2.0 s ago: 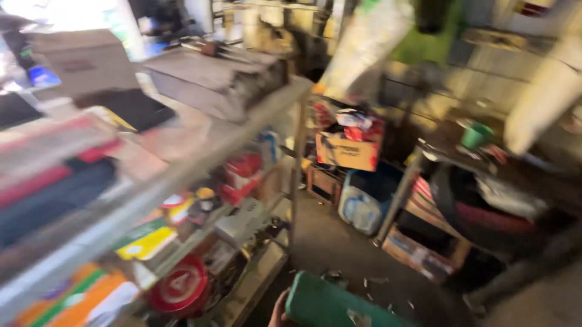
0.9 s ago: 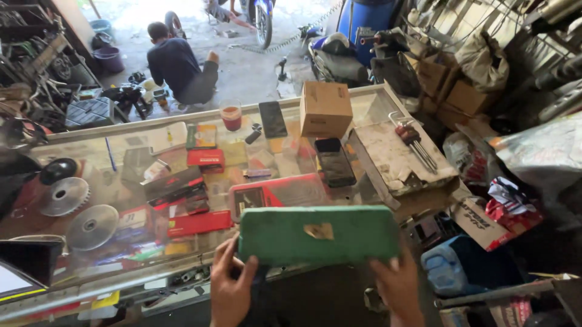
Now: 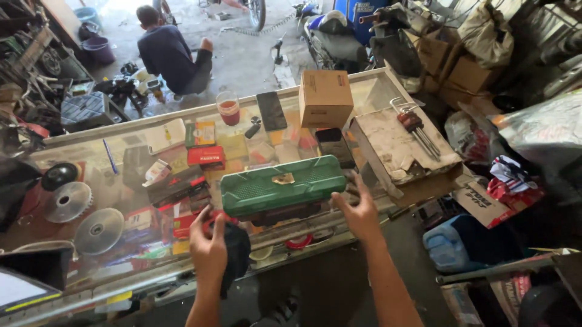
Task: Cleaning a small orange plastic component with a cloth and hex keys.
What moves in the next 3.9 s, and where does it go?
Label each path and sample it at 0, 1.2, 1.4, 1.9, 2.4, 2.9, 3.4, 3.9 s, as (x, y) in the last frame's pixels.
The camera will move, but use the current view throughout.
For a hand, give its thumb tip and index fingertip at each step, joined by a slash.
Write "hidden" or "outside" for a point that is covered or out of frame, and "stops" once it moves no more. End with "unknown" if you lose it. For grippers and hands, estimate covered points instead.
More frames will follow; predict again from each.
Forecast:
dark blue cloth: (234, 250) (344, 282) (328, 285) (294, 292) (300, 291) (313, 290) outside outside
orange holder with hex keys: (410, 121) (410, 121) (410, 121) (399, 121) (414, 121) (479, 241) outside outside
left hand: (226, 220)/(213, 210) (342, 294)/(343, 282) (316, 286)/(319, 272) (299, 282)/(299, 273) (303, 289)/(306, 282) (325, 300)/(324, 277) outside outside
right hand: (333, 203)/(347, 180) (387, 252)/(387, 240) (409, 165)/(419, 160) (400, 139)/(419, 133) (408, 144)/(423, 144) (456, 263)/(456, 261) outside outside

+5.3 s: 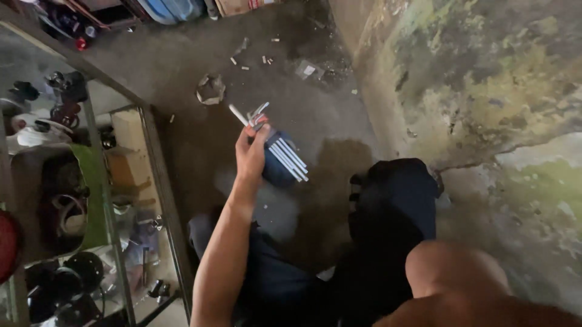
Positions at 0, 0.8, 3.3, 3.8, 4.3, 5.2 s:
orange holder with hex keys: (261, 130) (251, 123) (261, 129) (258, 134) stops
left hand: (266, 127)/(266, 120) (259, 127)/(258, 123) (269, 129)/(268, 124) (266, 133)/(264, 128) (262, 136)/(260, 136) (270, 136)/(268, 130)
right hand: (451, 317)/(413, 325) (448, 274)/(432, 277) outside (518, 287)/(483, 282) (483, 255)/(449, 252) outside/(429, 315)

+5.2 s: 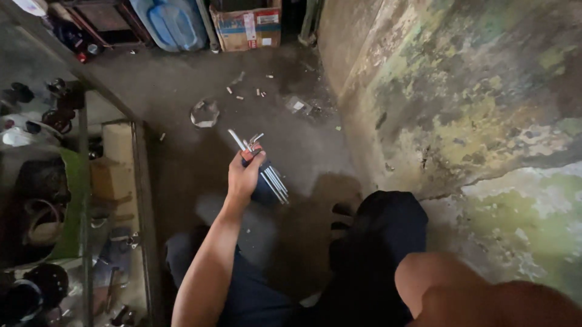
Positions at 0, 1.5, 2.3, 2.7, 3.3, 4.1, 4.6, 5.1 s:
dark blue cloth: (264, 189) (289, 203) (275, 211) (281, 214) (292, 219) (295, 216) (290, 220) (291, 222)
orange holder with hex keys: (253, 153) (289, 163) (283, 165) (297, 177) (314, 179) (318, 177) (317, 185) (313, 195)
left hand: (263, 154)/(261, 150) (297, 170)/(292, 162) (282, 170)/(284, 161) (300, 189)/(301, 178) (314, 188)/(315, 182) (324, 189)/(313, 185) (321, 198)/(320, 188) (317, 211)/(315, 199)
right hand: (488, 296)/(413, 287) (299, 197)/(297, 186) (305, 176)/(307, 162) (313, 171)/(308, 146) (325, 170)/(325, 163) (330, 172)/(327, 169) (330, 181)/(329, 174) (344, 170)/(345, 166)

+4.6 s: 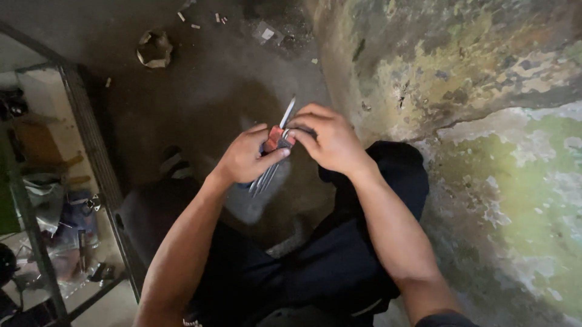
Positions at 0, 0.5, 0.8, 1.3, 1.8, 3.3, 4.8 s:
dark blue cloth: (250, 182) (252, 183) (253, 184) (290, 203) (289, 199) (270, 120) hidden
orange holder with hex keys: (278, 140) (277, 150) (272, 144) (271, 165) (275, 165) (278, 157) (231, 123)
silver hex key: hidden hidden hidden (322, 130) (335, 126) hidden (274, 123)
silver hex key: hidden hidden hidden hidden hidden (305, 156) (238, 112)
left hand: (284, 154)/(284, 141) (282, 168)/(280, 155) (281, 158)/(278, 149) (267, 157)/(278, 173) (263, 131)/(306, 148) (278, 157)/(284, 145) (237, 125)/(232, 112)
right hand: (292, 135)/(291, 125) (309, 120)/(311, 114) (291, 144)/(284, 132) (296, 133)/(287, 120) (306, 131)/(302, 121) (306, 173)/(315, 166) (295, 145)/(292, 144)

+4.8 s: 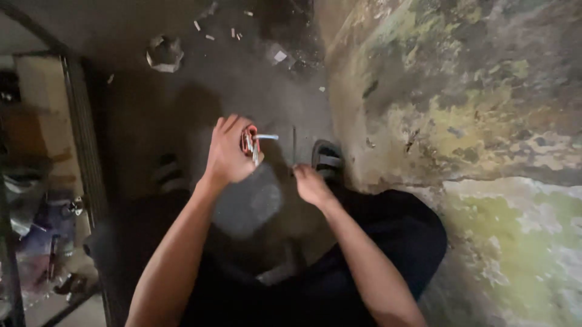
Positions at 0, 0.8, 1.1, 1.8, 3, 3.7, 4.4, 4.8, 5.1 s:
orange holder with hex keys: (249, 142) (241, 151) (250, 146) (254, 149) (260, 131) (269, 133) (269, 119) (276, 117) (261, 99)
silver hex key: (295, 149) (275, 112) stops
silver hex key: (266, 136) (259, 154) (268, 144) (297, 137) (291, 148) (294, 133) stops
silver hex key: hidden hidden hidden hidden hidden hidden (282, 133) (303, 126) (427, 56)
left hand: (255, 144)/(252, 131) (246, 156)/(246, 137) (252, 149)/(252, 135) (254, 154)/(257, 140) (262, 138)/(260, 119) (270, 147)/(269, 121) (277, 129)/(265, 99) (279, 127)/(274, 101) (261, 115)/(254, 97)
right hand: (301, 166)/(297, 165) (288, 158)/(288, 159) (284, 105)/(290, 110) (331, 135)/(331, 139) (290, 166)/(295, 163) (307, 99)/(311, 105) (290, 142)/(279, 149) (316, 142)/(306, 149) (457, 98)/(441, 110)

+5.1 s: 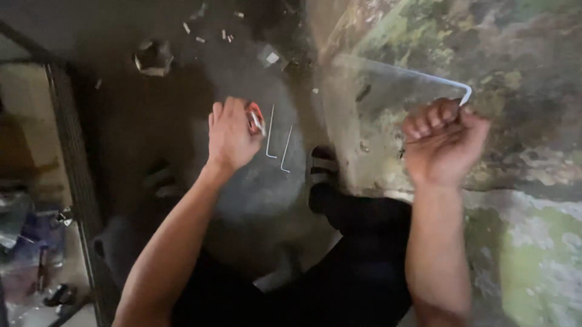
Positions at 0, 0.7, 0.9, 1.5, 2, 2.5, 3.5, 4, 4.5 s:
dark blue cloth: hidden hidden hidden (214, 106) (246, 113) (253, 113) (280, 115) (261, 108) (241, 99)
orange holder with hex keys: (255, 119) (237, 108) (239, 108) (257, 120) (278, 136) (286, 135) (283, 158) (258, 139) (258, 138)
silver hex key: (418, 75) (290, 160) (297, 174) hidden hidden hidden hidden hidden hidden
silver hex key: hidden hidden hidden (269, 132) (296, 142) (311, 138) hidden hidden hidden
left hand: (255, 134)/(247, 117) (247, 119)/(226, 99) (248, 121)/(226, 98) (262, 133)/(245, 105) (272, 150)/(271, 122) (285, 144)/(278, 121) (289, 162)/(292, 141) (266, 146)/(259, 121) (269, 141)/(261, 117)
right hand: (450, 117)/(435, 128) (290, 162)/(294, 164) (287, 156)/(291, 157) (298, 123)/(294, 137) (300, 156)/(297, 164) (321, 153)/(323, 166) (334, 133)/(330, 147) (279, 162)/(281, 153) (274, 138)/(275, 132)

